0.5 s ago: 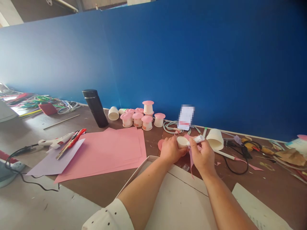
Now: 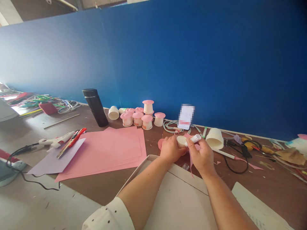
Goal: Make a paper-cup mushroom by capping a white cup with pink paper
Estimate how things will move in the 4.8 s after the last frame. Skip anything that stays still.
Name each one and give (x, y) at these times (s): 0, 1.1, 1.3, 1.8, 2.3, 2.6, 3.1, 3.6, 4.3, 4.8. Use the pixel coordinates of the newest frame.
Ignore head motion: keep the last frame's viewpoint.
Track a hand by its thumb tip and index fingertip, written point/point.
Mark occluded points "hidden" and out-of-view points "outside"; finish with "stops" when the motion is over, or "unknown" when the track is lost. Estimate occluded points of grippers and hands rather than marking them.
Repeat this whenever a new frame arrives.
white glue tube: (194, 139) (193, 139) (189, 139) (187, 137) (191, 138) (188, 138) (189, 138) (188, 137) (189, 138) (191, 137)
right hand: (187, 140)/(189, 137) (187, 139)/(188, 136) (183, 140)/(184, 135) (182, 139)/(183, 132) (186, 139)/(187, 130) (184, 139)/(186, 129) (185, 139)/(186, 129) (184, 138)/(184, 129) (186, 139)/(186, 132) (188, 138)/(188, 130)

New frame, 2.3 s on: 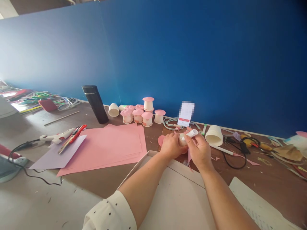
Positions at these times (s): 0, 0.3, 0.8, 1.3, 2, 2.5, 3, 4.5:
white glue tube: (190, 135) (188, 134) (189, 134) (187, 133) (189, 134) (191, 133) (191, 132) (200, 134)
right hand: (185, 135)/(187, 127) (184, 135)/(186, 126) (185, 136)/(186, 126) (184, 135)/(184, 125) (186, 135)/(186, 129) (187, 134)/(187, 127) (188, 134)/(187, 127) (195, 132)/(197, 128)

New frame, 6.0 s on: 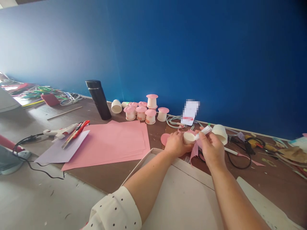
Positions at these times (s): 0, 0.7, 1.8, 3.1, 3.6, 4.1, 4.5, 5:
white glue tube: (204, 132) (203, 131) (202, 132) (196, 133) (196, 132) (195, 132) (195, 131) (210, 131)
right hand: (199, 131)/(200, 127) (199, 131)/(199, 130) (198, 131)/(197, 128) (192, 133)/(193, 130) (191, 133)/(193, 130) (191, 132)/(194, 129) (189, 133)/(191, 130) (207, 129)/(206, 129)

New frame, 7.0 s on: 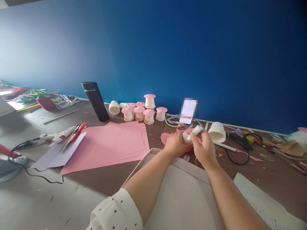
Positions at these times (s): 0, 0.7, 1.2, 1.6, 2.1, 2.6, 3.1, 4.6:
white glue tube: (196, 132) (198, 131) (193, 129) (194, 130) (195, 130) (208, 128) (196, 131) (201, 129)
right hand: (192, 133)/(192, 129) (194, 132)/(196, 129) (190, 131)/(191, 127) (191, 132)/(192, 130) (191, 131)/(192, 130) (205, 128)/(205, 126) (191, 131)/(193, 131) (198, 130)/(200, 127)

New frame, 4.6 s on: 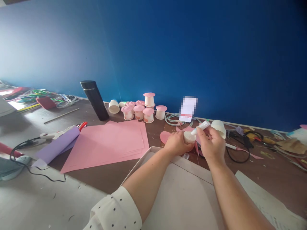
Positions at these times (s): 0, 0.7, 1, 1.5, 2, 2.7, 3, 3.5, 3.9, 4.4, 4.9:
white glue tube: (201, 127) (200, 128) (194, 130) (210, 128) (204, 128) (206, 129) (208, 130) (205, 130) stops
right hand: (198, 128)/(200, 126) (196, 129)/(198, 127) (191, 130)/(193, 129) (210, 125)/(210, 125) (200, 127)/(201, 129) (202, 128)/(204, 130) (204, 129)/(206, 131) (201, 127)/(204, 130) (200, 129)/(202, 129) (198, 129)/(200, 125) (200, 129)/(201, 125)

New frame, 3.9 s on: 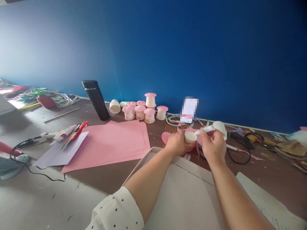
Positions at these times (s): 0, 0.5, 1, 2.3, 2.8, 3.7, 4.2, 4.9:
white glue tube: (205, 130) (203, 129) (205, 130) (204, 128) (196, 130) stops
right hand: (201, 130)/(203, 130) (199, 130)/(201, 126) (201, 130)/(202, 126) (200, 129)/(203, 123) (193, 132)/(193, 127) (195, 131)/(197, 124) stops

